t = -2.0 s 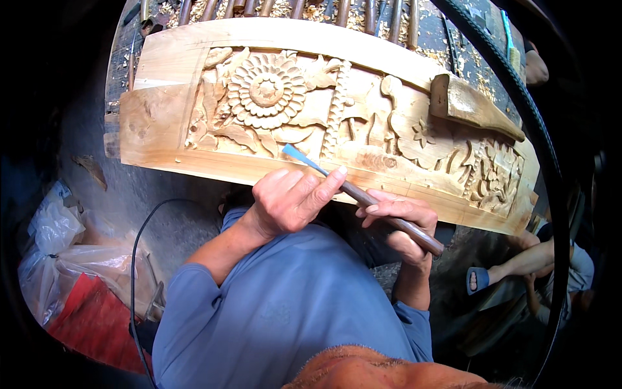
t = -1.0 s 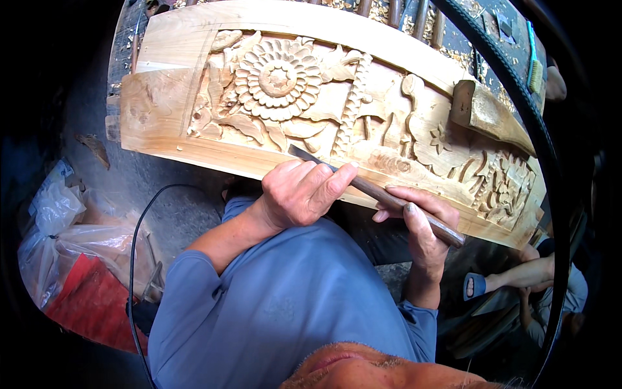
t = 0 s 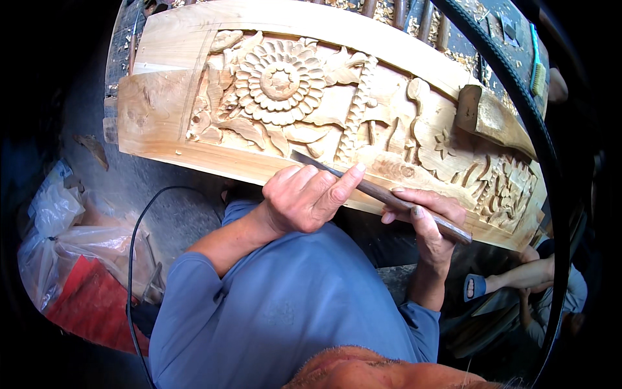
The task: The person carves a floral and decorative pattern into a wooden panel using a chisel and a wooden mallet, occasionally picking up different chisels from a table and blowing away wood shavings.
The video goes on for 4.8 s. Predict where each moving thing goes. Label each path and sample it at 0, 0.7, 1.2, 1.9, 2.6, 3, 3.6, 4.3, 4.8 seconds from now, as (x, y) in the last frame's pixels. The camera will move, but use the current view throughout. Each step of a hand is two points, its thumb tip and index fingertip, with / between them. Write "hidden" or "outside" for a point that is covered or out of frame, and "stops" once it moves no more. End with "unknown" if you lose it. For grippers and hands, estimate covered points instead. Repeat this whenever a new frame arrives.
wide flat chisel with dark wooden handle: (381, 194) (385, 193) (383, 197) (381, 197) (364, 216) (353, 219) (352, 186) (378, 220) (376, 230)
left hand: (332, 185)/(350, 168) (331, 195)/(345, 175) (332, 188)/(349, 171) (337, 198)/(353, 177) (340, 187)/(336, 169) (335, 189)/(332, 168) (329, 189)/(326, 163) (342, 213)/(367, 194) (345, 214)/(365, 197)
right hand: (410, 208)/(396, 188) (412, 204)/(398, 184) (416, 219)/(398, 191) (407, 211)/(394, 190) (449, 327)/(384, 266) (433, 341)/(371, 271) (177, 158)/(234, 194) (455, 291)/(400, 231) (413, 313)/(396, 240)

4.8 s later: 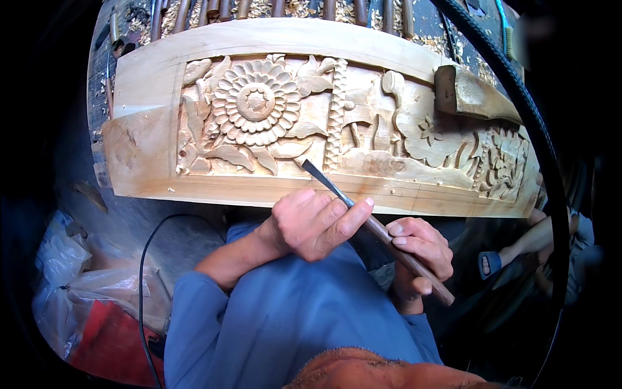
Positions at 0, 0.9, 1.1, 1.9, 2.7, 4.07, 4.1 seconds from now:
wide flat chisel with dark wooden handle: (377, 230) (473, 229) (475, 243) (467, 276) (312, 251) (328, 266) (329, 268)
left hand: (344, 218)/(360, 199) (230, 162)/(228, 160) (233, 165)/(231, 164) (220, 178)/(221, 179) (288, 214)/(290, 206) (311, 225)/(319, 216) (313, 227)/(323, 218)
right hand: (427, 303)/(398, 236) (514, 224)/(492, 224) (512, 240)/(490, 242) (502, 305)/(470, 280) (290, 266)/(308, 238) (303, 297)/(325, 254) (304, 297)/(327, 256)

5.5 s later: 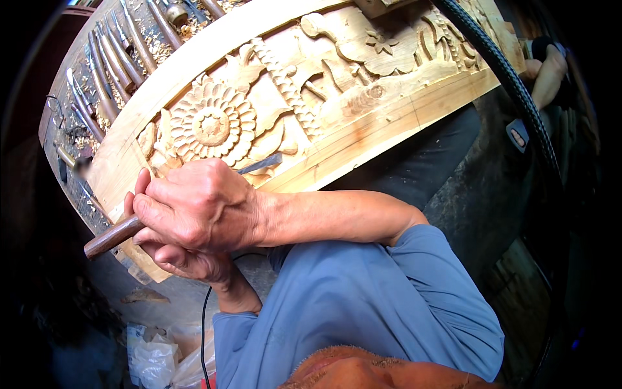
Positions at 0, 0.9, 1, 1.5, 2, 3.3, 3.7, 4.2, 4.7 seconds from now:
wide flat chisel with dark wooden handle: (183, 199) (192, 197) (199, 208) (248, 246) (238, 244) (245, 246) (244, 245) (246, 238) (260, 243)
left hand: (149, 243)/(143, 181) (151, 230)/(151, 189) (150, 249)/(148, 195) (237, 313)/(205, 240) (208, 301)/(192, 239) (223, 301)/(213, 238) (229, 296)/(216, 245) (248, 282)/(222, 248) (268, 261)/(235, 242)
right hand: (149, 231)/(146, 204) (157, 223)/(162, 202) (169, 235)/(171, 218) (243, 291)/(238, 270) (227, 286)/(213, 270) (233, 297)/(232, 263) (234, 290)/(231, 262) (238, 286)/(230, 257) (265, 285)/(243, 264)

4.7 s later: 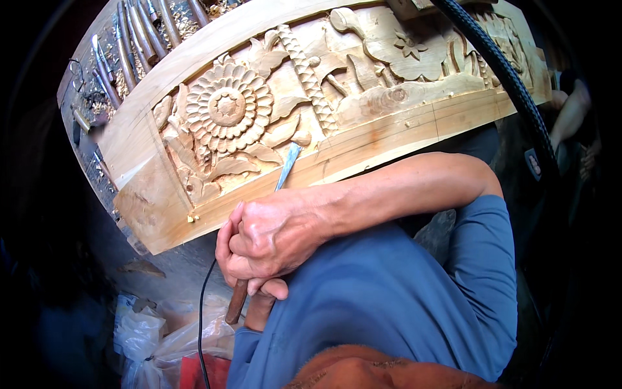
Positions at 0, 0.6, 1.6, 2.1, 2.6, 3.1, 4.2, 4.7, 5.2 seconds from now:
wide flat chisel with dark wooden handle: (260, 231) (389, 205) (410, 154) (404, 150) (404, 151) (459, 68) (439, 75) (456, 79) outside
left hand: (266, 250)/(236, 227) (200, 175)/(191, 173) (360, 187)/(360, 161) (345, 182)/(349, 150) (344, 176)/(338, 153) (190, 163)/(182, 160) (182, 164)/(176, 160) (199, 151)/(188, 149) (207, 153)/(199, 151)
right hand: (259, 274)/(239, 250) (381, 188)/(408, 201) (429, 171)/(402, 153) (413, 161)/(387, 149) (421, 166)/(391, 146) (446, 113)/(451, 75) (437, 90)/(422, 75) (437, 90)/(432, 76) outside

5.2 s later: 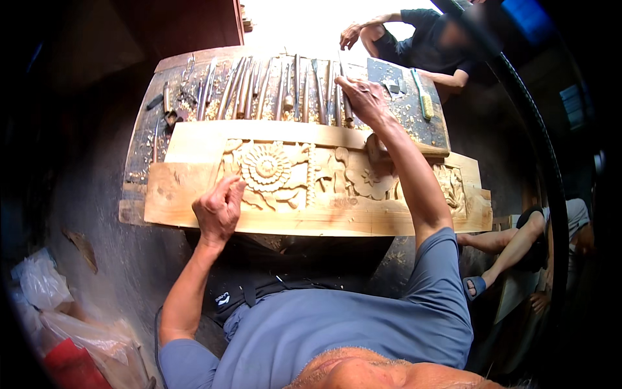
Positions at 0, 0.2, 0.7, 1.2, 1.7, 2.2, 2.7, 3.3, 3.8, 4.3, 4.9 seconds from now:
wide flat chisel with dark wooden handle: (346, 97) (335, 89) (330, 89) (323, 98) stops
left hand: (241, 182)/(236, 179) (247, 185)/(239, 181) (248, 189)/(239, 186) (244, 184)/(239, 186) (238, 179)/(232, 184) (235, 176)/(230, 183) (317, 235)/(302, 226) (328, 229)/(306, 221) (330, 226)/(310, 219) (330, 225)/(317, 219) (161, 140)/(150, 143)
right hand: (350, 89)/(339, 82) (341, 84)/(332, 81) (336, 88)/(326, 85) (357, 79)/(351, 75) (378, 112)/(382, 114) (348, 99)/(349, 99) (340, 101)/(345, 100) (289, 91)/(293, 91) (247, 110)/(245, 100) (247, 107)/(247, 101) (309, 124)/(310, 121)

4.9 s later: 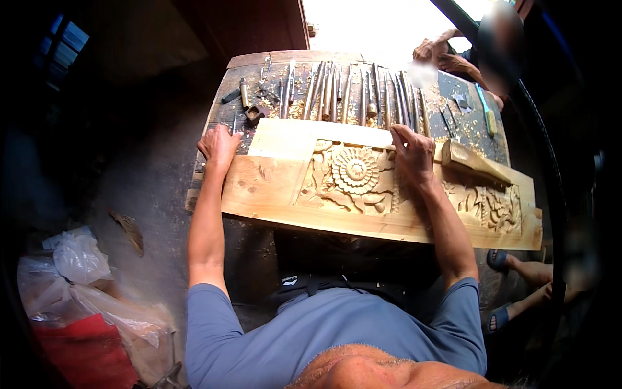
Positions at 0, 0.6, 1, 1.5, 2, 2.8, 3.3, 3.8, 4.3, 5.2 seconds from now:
narrow chisel with slim reddish wooden handle: (231, 136) (214, 117) (213, 107) (333, 184) (429, 220) (434, 211) (430, 205) (433, 207) (432, 206) (430, 198)
left hand: (238, 133)/(226, 136) (221, 111)/(222, 111) (226, 105)/(222, 111) (332, 179)/(332, 175) (424, 263)/(426, 254) (446, 215)/(459, 195) (445, 207)/(456, 187) (447, 209)/(460, 187) (444, 206)/(459, 182) (442, 199)/(456, 173)
right hand: (393, 132)/(394, 129) (392, 131)/(392, 130) (388, 129)/(388, 127) (389, 183)/(388, 172) (451, 246)/(452, 229) (464, 220)/(459, 207) (463, 209)/(458, 197) (464, 210)/(460, 199) (462, 208)/(458, 197) (462, 199)/(456, 188)

